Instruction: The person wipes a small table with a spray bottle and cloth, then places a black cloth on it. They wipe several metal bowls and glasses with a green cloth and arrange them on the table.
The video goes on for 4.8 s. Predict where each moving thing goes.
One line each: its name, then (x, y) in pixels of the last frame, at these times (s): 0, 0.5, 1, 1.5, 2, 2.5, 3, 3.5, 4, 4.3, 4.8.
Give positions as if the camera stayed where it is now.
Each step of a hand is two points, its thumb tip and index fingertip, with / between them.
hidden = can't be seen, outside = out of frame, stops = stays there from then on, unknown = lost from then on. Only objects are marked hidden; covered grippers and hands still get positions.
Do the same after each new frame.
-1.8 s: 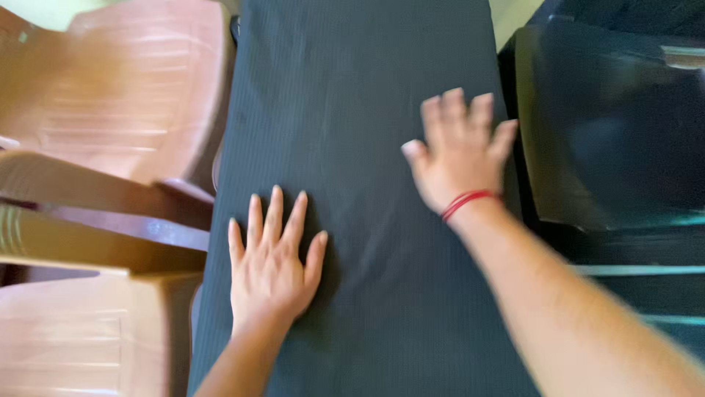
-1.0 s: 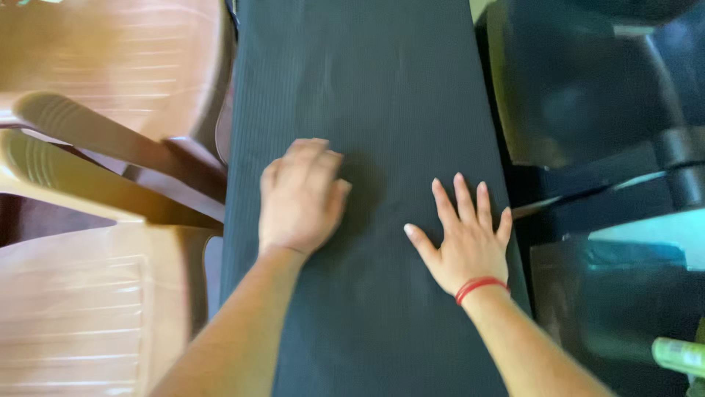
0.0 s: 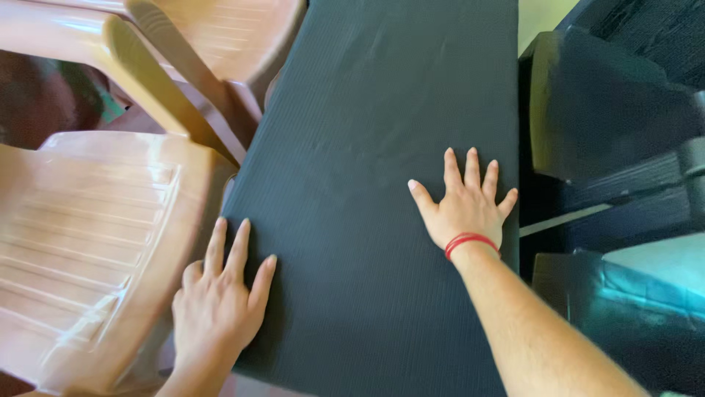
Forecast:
left hand: (270, 265)/(241, 224) (275, 261)/(247, 218) (292, 280)/(262, 233) outside/(361, 361) unknown
right hand: (412, 181)/(452, 149) (420, 227)/(455, 186) (453, 322)/(495, 277) outside outside unknown

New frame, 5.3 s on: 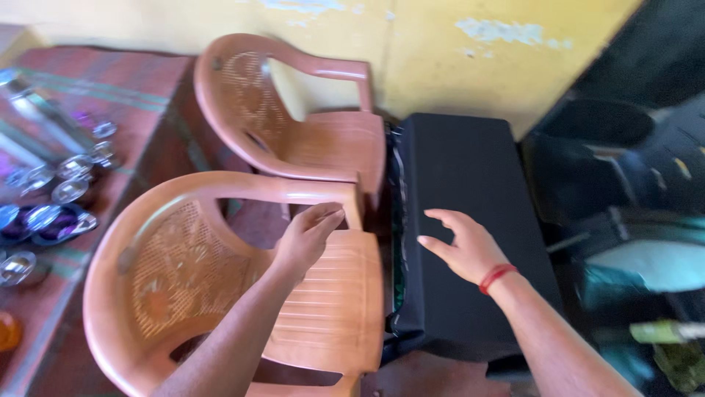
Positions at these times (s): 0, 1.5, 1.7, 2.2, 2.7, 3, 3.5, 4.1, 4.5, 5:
green cloth: hidden outside outside outside outside outside (34, 148) outside (51, 98) (40, 155)
left hand: (338, 210)/(338, 209) (47, 239)/(63, 235) outside outside outside (65, 213)/(75, 204) (14, 185)/(24, 181) outside (14, 106)/(14, 102) (29, 211)/(24, 185)
right hand: (418, 238)/(424, 209) (128, 228)/(133, 199) (118, 221)/(125, 193) (109, 224)/(118, 196) (82, 216)/(92, 162) (145, 201)/(139, 185) (136, 147)/(142, 139) (88, 120)/(92, 110) (126, 110)/(133, 100) (109, 162)/(112, 149)

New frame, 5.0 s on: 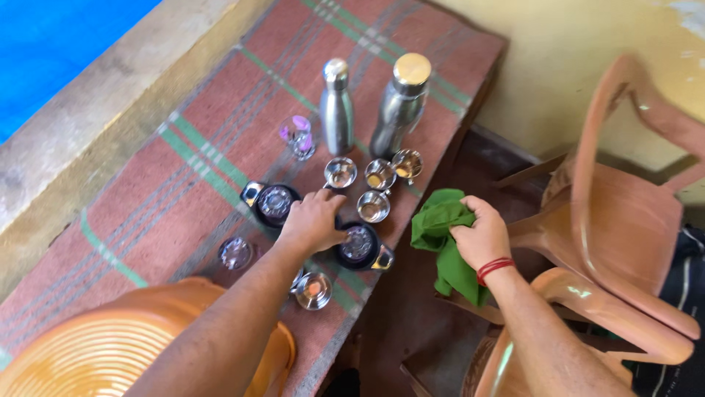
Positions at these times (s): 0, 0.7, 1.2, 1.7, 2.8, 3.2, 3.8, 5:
green cloth: (446, 240) (389, 282) (366, 260) (312, 208) (418, 286) (393, 326) (422, 328) outside
black three-bowl serving tray: (317, 228) (317, 228) (317, 228) (317, 228) (317, 228) (304, 253) (317, 243) outside
glass with purple flower print: hidden (308, 208) (196, 221) (209, 219) (193, 231) stops
glass with purple flower print: (356, 243) (352, 250) (345, 226) (296, 179) (306, 172) stops
glass with purple flower print: (277, 203) (277, 203) (277, 203) (277, 203) (246, 169) (250, 174) hidden (322, 218)
left hand: (343, 236)/(343, 194) (305, 225)/(307, 185) (210, 227)/(187, 202) (223, 230)/(199, 201) (250, 174)/(239, 154) (265, 190)/(239, 156) (302, 186)/(282, 157) outside
right hand: (453, 226)/(457, 206) (345, 274)/(353, 235) (340, 243)/(358, 201) (302, 194)/(301, 158) (385, 258)/(410, 250) (364, 279)/(377, 277) (389, 265)/(397, 262) outside

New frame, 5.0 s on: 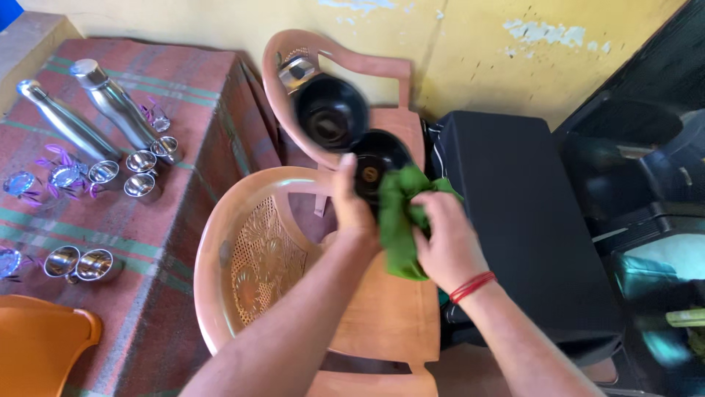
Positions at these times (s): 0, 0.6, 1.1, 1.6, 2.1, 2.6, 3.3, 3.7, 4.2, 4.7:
green cloth: (405, 218) (482, 266) (473, 191) (506, 117) (478, 142) (480, 127) (512, 96) (476, 84) (544, 77) (519, 88)
black three-bowl serving tray: (374, 165) (480, 172) (487, 162) (465, 113) (535, 106) (517, 150) (532, 123) (527, 149) (535, 153) (488, 172)
left hand: (346, 162)/(376, 159) (438, 142)/(448, 151) (442, 135)/(446, 138) (432, 93)/(421, 78) (475, 85)/(481, 85) (464, 101)/(480, 132) (472, 98)/(492, 118) (474, 129)/(476, 130) (474, 135)/(493, 147) (448, 111)/(444, 101)
right hand: (422, 224)/(430, 198) (469, 255)/(466, 253) (485, 228)/(470, 216) (512, 109)/(499, 103) (470, 131)/(461, 112) (489, 163)/(484, 161) (533, 81)/(526, 81) (500, 61)/(491, 52) (546, 73)/(577, 32) (530, 93)/(540, 72)

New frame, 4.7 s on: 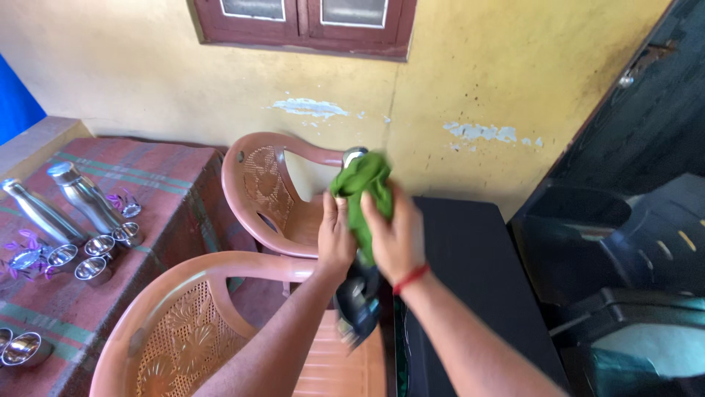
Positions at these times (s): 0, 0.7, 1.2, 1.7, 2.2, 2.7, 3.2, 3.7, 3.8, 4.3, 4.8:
green cloth: (362, 193) (378, 185) (336, 236) (369, 284) (368, 284) (408, 235) (387, 227) (437, 221) (451, 205) (448, 266) (495, 290)
black three-bowl serving tray: (359, 265) (355, 281) (346, 260) (326, 206) (330, 181) (340, 187) (370, 217) (407, 246) (414, 245) (369, 230) (439, 248)
left hand: (340, 205)/(346, 195) (331, 199)/(378, 203) (320, 170)/(349, 166) (301, 157)/(322, 157) (314, 131)/(330, 139) (295, 176)/(329, 183) (333, 200)/(355, 209) (383, 222)/(393, 230) (392, 225)/(399, 229) (385, 256)/(378, 240) (389, 253)/(381, 234)
right hand: (369, 198)/(381, 179) (397, 171)/(390, 168) (352, 268)/(351, 245) (388, 313)/(397, 294) (429, 247)/(396, 232) (395, 254)/(390, 223) (392, 252)/(394, 236) (438, 217)/(435, 211) (448, 200)/(446, 197) (461, 204)/(456, 225) (512, 247)/(506, 249)

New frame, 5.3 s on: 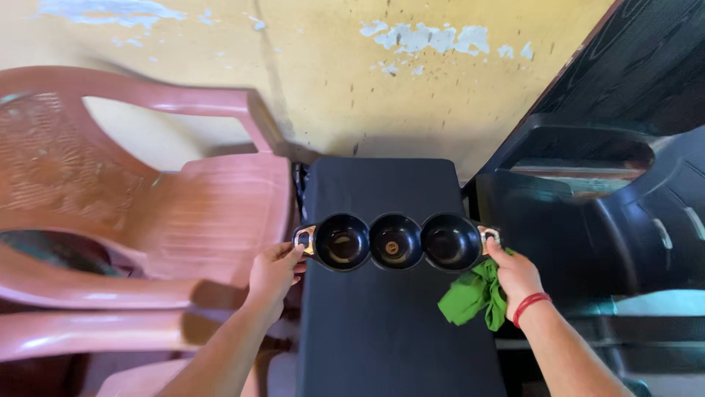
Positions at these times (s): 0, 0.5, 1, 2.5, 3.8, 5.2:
green cloth: (475, 294) (466, 283) (459, 286) (414, 337) outside (402, 384)
left hand: (301, 246)/(303, 245) (319, 247)/(319, 247) (316, 248)/(314, 245) (405, 353)/(392, 307) outside/(354, 380) (351, 335)/(345, 329)
right hand: (491, 237)/(479, 240) (469, 238)/(462, 249) (461, 239)/(455, 250) (433, 319)/(422, 313) (658, 396)/(646, 385) (436, 333)/(445, 335)

